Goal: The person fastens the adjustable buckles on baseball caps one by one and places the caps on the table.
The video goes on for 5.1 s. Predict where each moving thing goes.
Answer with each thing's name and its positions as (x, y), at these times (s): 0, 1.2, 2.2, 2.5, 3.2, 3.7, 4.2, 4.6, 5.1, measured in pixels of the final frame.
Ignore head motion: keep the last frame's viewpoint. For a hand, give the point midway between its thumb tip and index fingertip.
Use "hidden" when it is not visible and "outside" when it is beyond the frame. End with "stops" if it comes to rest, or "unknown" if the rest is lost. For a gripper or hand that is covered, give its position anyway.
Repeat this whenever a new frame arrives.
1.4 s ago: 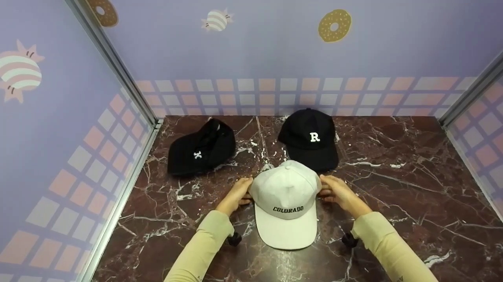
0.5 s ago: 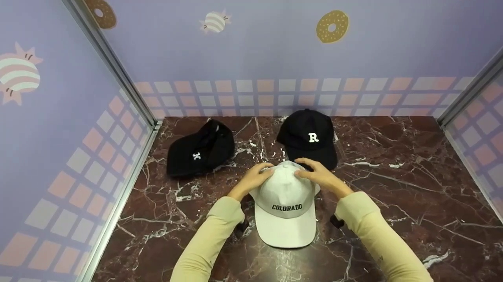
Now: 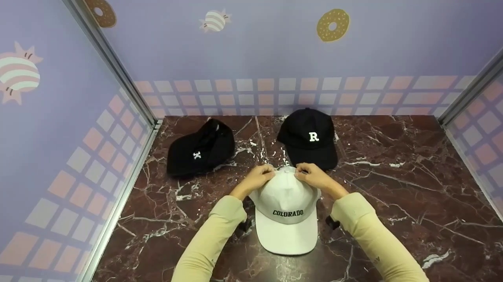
white COLORADO baseball cap: (285, 209) (286, 216) (287, 218) (288, 218) (290, 218) (293, 216) (295, 199) (300, 196) (305, 190)
left hand: (272, 171) (263, 175) (262, 178) (259, 177) (255, 189) (261, 190) (262, 174) (266, 171) (274, 165)
right hand: (294, 172) (306, 178) (308, 183) (315, 177) (315, 192) (319, 187) (323, 172) (327, 166) (331, 163)

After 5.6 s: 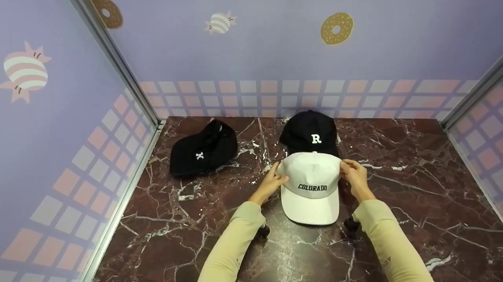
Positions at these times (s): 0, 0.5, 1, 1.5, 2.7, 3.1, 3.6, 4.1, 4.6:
black baseball cap with X-shaped logo: (204, 151) (204, 151) (204, 151) (204, 151) (208, 155) (215, 159) (232, 164) (249, 169) (259, 171)
left hand: (280, 166) (279, 166) (254, 155) (222, 150) (223, 168) (228, 177) (233, 186) (239, 192) (245, 194)
right hand: (338, 159) (340, 155) (346, 161) (352, 167) (354, 169) (354, 168) (346, 160) (325, 159) (311, 165)

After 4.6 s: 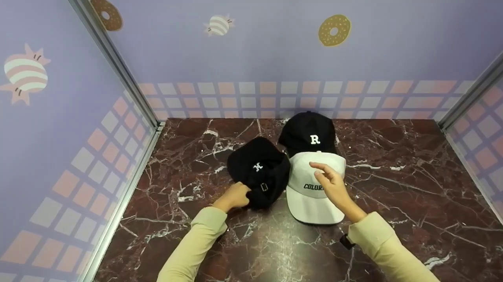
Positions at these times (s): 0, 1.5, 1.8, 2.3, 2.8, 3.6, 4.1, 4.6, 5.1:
white COLORADO baseball cap: (316, 187) (327, 193) (326, 193) (327, 201) (328, 203) (339, 197) (344, 197) stops
black baseball cap with X-shaped logo: (259, 172) (271, 172) (270, 172) (271, 179) stops
left hand: (245, 195) (248, 174) (252, 179) (252, 174) (249, 175) (244, 177) (252, 182) (260, 184) (260, 182)
right hand: (310, 165) (291, 174) (290, 175) (287, 174) (285, 180) (311, 179) (295, 169) (282, 174) (286, 169)

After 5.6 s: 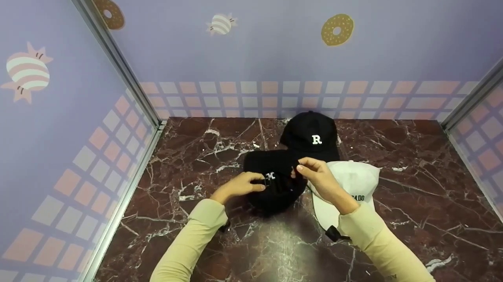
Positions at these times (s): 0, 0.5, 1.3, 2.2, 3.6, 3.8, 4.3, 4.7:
left hand: (262, 184) (264, 183) (267, 185) (265, 187) (268, 190) stops
right hand: (293, 165) (288, 168) (262, 175) (278, 178) (281, 190) (281, 189) (275, 188) (274, 192)

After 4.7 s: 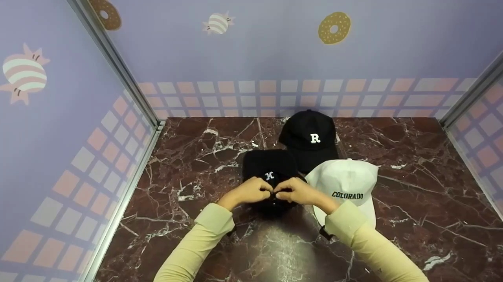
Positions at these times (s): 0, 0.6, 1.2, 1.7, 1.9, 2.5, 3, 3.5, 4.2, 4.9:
right hand: (272, 191) (285, 186) (281, 185) (283, 187) (281, 187) (286, 187) (277, 179) (266, 190) (265, 192) (275, 183)

